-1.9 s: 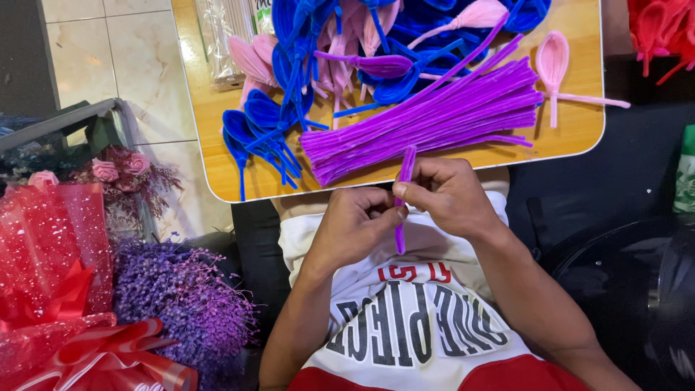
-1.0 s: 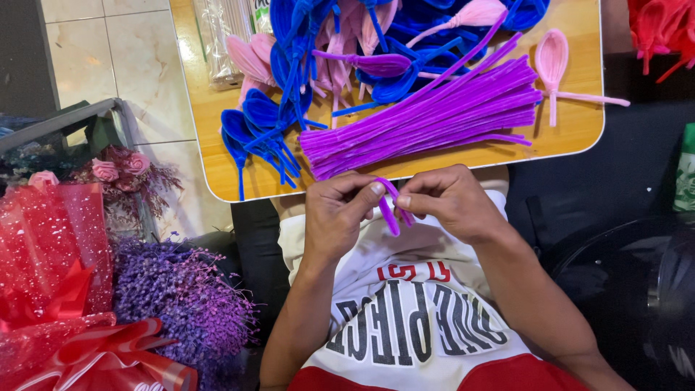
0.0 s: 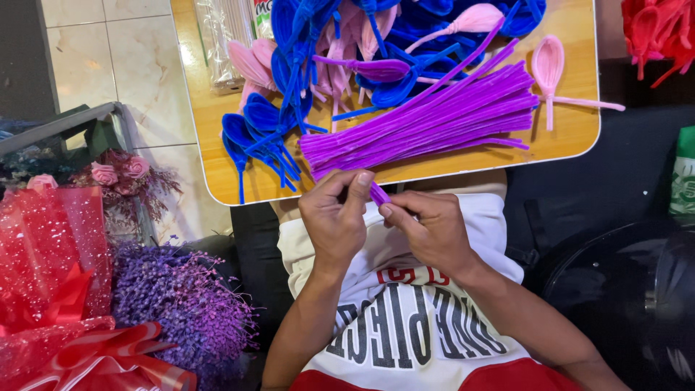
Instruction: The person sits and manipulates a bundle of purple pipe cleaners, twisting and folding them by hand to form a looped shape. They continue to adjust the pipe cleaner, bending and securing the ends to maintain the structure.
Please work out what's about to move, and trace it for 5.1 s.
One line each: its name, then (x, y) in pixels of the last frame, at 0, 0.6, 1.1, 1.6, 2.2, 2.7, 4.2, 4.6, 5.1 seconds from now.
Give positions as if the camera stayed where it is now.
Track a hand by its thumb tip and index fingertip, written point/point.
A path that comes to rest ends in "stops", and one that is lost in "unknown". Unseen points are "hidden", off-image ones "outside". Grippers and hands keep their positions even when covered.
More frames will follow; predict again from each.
purple pipe cleaner: (377, 193) (378, 197) (371, 198) (313, 196) (334, 195) (331, 206) (342, 191) (322, 186) (319, 185)
purple pipe cleaner: hidden hidden hidden hidden (385, 162) (396, 157) (384, 198) (370, 193) (364, 192)
left hand: (368, 167)/(374, 176) (373, 172)/(373, 201) (353, 178)/(368, 186) (305, 174)/(321, 184) (362, 173)/(364, 164) (325, 187)/(346, 179) (370, 173)/(375, 175) (345, 167)/(353, 173) (343, 165)/(349, 170)
right hand: (380, 205)/(376, 209) (384, 208)/(392, 233) (384, 211)/(396, 236) (372, 168)/(370, 157) (378, 161)/(370, 167) (459, 128)/(464, 119) (404, 183)/(385, 186) (402, 198)/(381, 228) (401, 216)/(385, 229)

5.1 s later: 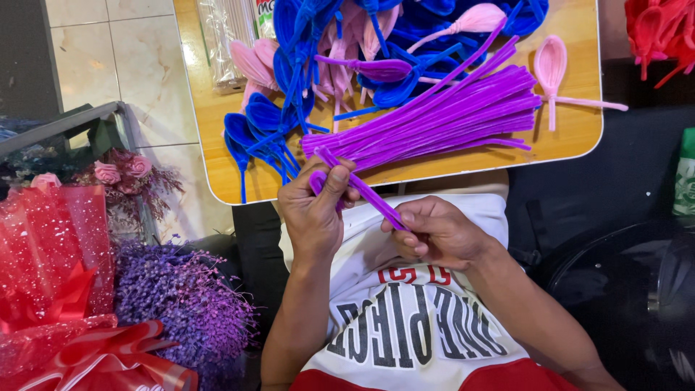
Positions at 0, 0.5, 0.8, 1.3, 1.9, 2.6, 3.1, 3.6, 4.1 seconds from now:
purple pipe cleaner: (320, 185) (320, 184) (348, 191) (349, 192) (348, 193) (338, 189) (380, 213) (374, 209) (351, 194)
purple pipe cleaner: (365, 192) (362, 188) (364, 176) (364, 175) (362, 175) (350, 172) (404, 201) (402, 198) (388, 204)
left hand: (345, 165)/(351, 170) (345, 165)/(350, 168) (379, 180)/(381, 170) (385, 182)/(383, 195) (382, 181)/(380, 198) (366, 171)/(374, 184) (405, 224)/(386, 233) (400, 216)/(385, 234) (382, 188)/(384, 193)
right hand: (402, 216)/(386, 229) (401, 217)/(390, 225) (403, 207)/(392, 212) (400, 214)/(391, 216) (396, 213)/(390, 219) (391, 206)/(389, 222) (399, 184)/(403, 193) (406, 186)/(408, 185) (402, 208)/(402, 213)

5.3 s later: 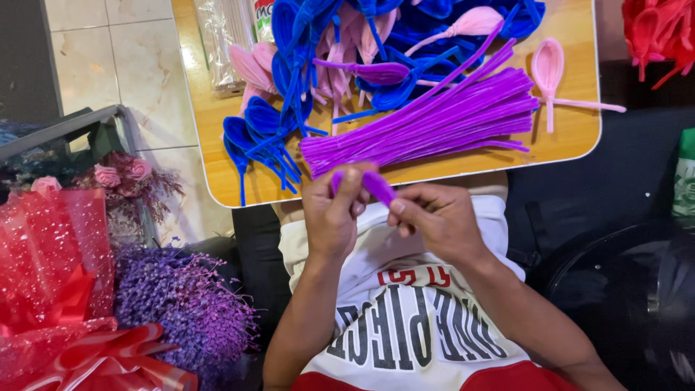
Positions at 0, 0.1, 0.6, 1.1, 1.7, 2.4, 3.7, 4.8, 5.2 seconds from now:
purple pipe cleaner: (339, 182) (344, 192) (370, 182) (382, 195) (386, 200) (373, 202) (394, 220) (401, 245) (395, 226)
purple pipe cleaner: (378, 188) (393, 184) (408, 182) (387, 194) (390, 198) (381, 199) (402, 220) (405, 247) (400, 227)
purple pipe cleaner: hidden hidden hidden hidden hidden (430, 104) (349, 163) (425, 144) (449, 137)
left hand: (355, 168)/(367, 167) (323, 165)/(369, 152) (365, 176)/(354, 147) (378, 178)/(374, 165) (378, 181)/(378, 167) (363, 183)/(355, 171) (384, 190)/(388, 179) (416, 224)/(423, 226) (398, 201)/(417, 221)
right hand: (391, 202)/(387, 202) (404, 195)/(396, 190) (420, 185)/(416, 192) (388, 196)/(391, 202) (391, 200)/(397, 204) (430, 116)/(427, 108) (405, 201)/(400, 189) (425, 174)/(411, 186) (441, 177)/(421, 189)

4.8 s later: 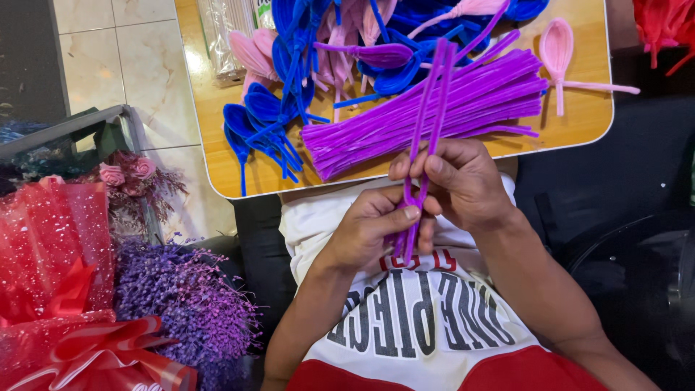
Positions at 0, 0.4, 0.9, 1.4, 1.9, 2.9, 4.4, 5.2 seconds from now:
purple pipe cleaner: (406, 230) (400, 211) (406, 213) (399, 223) (397, 231) (388, 238) (395, 206) (389, 217)
purple pipe cleaner: (410, 232) (404, 213) (409, 214) (402, 224) (400, 232) (391, 240) (401, 207) (395, 217)
purple pipe cleaner: (430, 125) (455, 115) (474, 111) (481, 166) (472, 167) (411, 194) (357, 160) (352, 177)
left hand: (421, 208)/(429, 211) (402, 185)/(422, 206) (416, 191)/(430, 210) (408, 208)/(413, 229) (414, 216)/(416, 239) (404, 209)/(406, 221) (395, 182)/(394, 192) (394, 190)/(391, 200)
right hand: (430, 156)/(416, 170) (447, 156)/(426, 170) (471, 146)/(453, 160) (419, 209)/(405, 199) (419, 220)/(412, 222) (408, 205)/(415, 209) (400, 195)/(393, 195) (408, 192)/(411, 205)

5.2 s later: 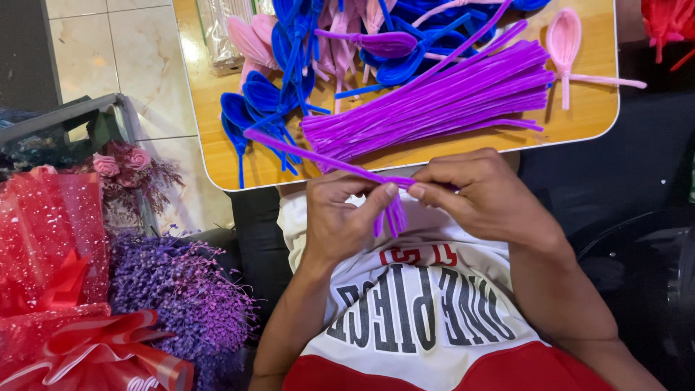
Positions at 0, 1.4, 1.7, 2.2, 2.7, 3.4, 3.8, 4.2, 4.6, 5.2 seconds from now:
purple pipe cleaner: (391, 212) (403, 183) (403, 181) (409, 186) (405, 187) (402, 179) (404, 173) (407, 173) (408, 176) (391, 187)
purple pipe cleaner: (396, 212) (408, 183) (409, 181) (414, 186) (410, 187) (406, 179) (408, 173) (410, 174) (411, 176) (394, 187)
purple pipe cleaner: (353, 171) (359, 143) (359, 142) (360, 156) (357, 154) (349, 142) (355, 149) (403, 173) (405, 178) (392, 184)
left hand: (396, 185)/(393, 194) (400, 178)/(389, 175) (393, 174)/(389, 173) (390, 181)/(382, 172) (392, 165)/(389, 172) (385, 154)/(383, 165) (369, 149)/(369, 140) (396, 176)/(391, 172) (395, 171)/(393, 172) (386, 167)/(387, 179)
right hand: (410, 186)/(413, 200) (397, 193)/(406, 201) (392, 184)/(401, 199) (400, 201)/(410, 221) (389, 198)/(401, 209) (392, 192)/(394, 220) (402, 190)/(396, 206) (402, 188)/(414, 220) (400, 182)/(393, 202) (395, 194)/(410, 221)

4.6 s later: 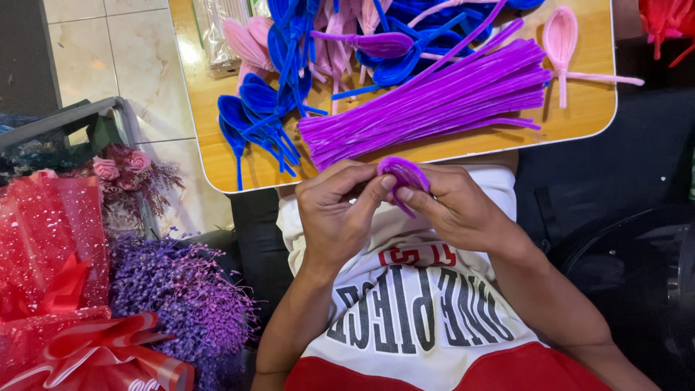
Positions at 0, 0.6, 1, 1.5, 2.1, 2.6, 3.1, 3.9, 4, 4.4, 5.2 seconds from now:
purple pipe cleaner: (404, 176) (387, 187) (388, 186) (387, 189) (400, 203) (395, 206) (375, 205) (374, 205) (372, 209) (370, 207) (364, 205)
purple pipe cleaner: (407, 176) (391, 187) (391, 186) (390, 189) (402, 203) (397, 206) (377, 205) (376, 205) (373, 209) (371, 207) (366, 205)
purple pipe cleaner: (402, 178) (389, 185) (390, 184) (389, 188) (406, 202) (408, 202) (382, 201) (379, 202) (376, 207) (373, 205) (393, 196)
left hand: (391, 172)/(389, 172) (382, 167)/(384, 180) (365, 162)/(375, 176) (354, 171)/(362, 184) (399, 204)/(387, 220) (400, 209)/(391, 226) (397, 204)/(393, 217) (400, 194)/(407, 204) (402, 197)/(408, 207) (394, 200)/(401, 211) (387, 196)/(388, 205)
right hand: (397, 182)/(390, 202) (392, 194)/(408, 221) (404, 192)/(419, 225) (410, 193)/(427, 223) (404, 210)/(429, 220) (405, 216)/(400, 203) (403, 203)/(399, 204) (401, 196)/(401, 202) (402, 199)/(400, 204) (400, 198)/(401, 199) (447, 188)/(436, 167)

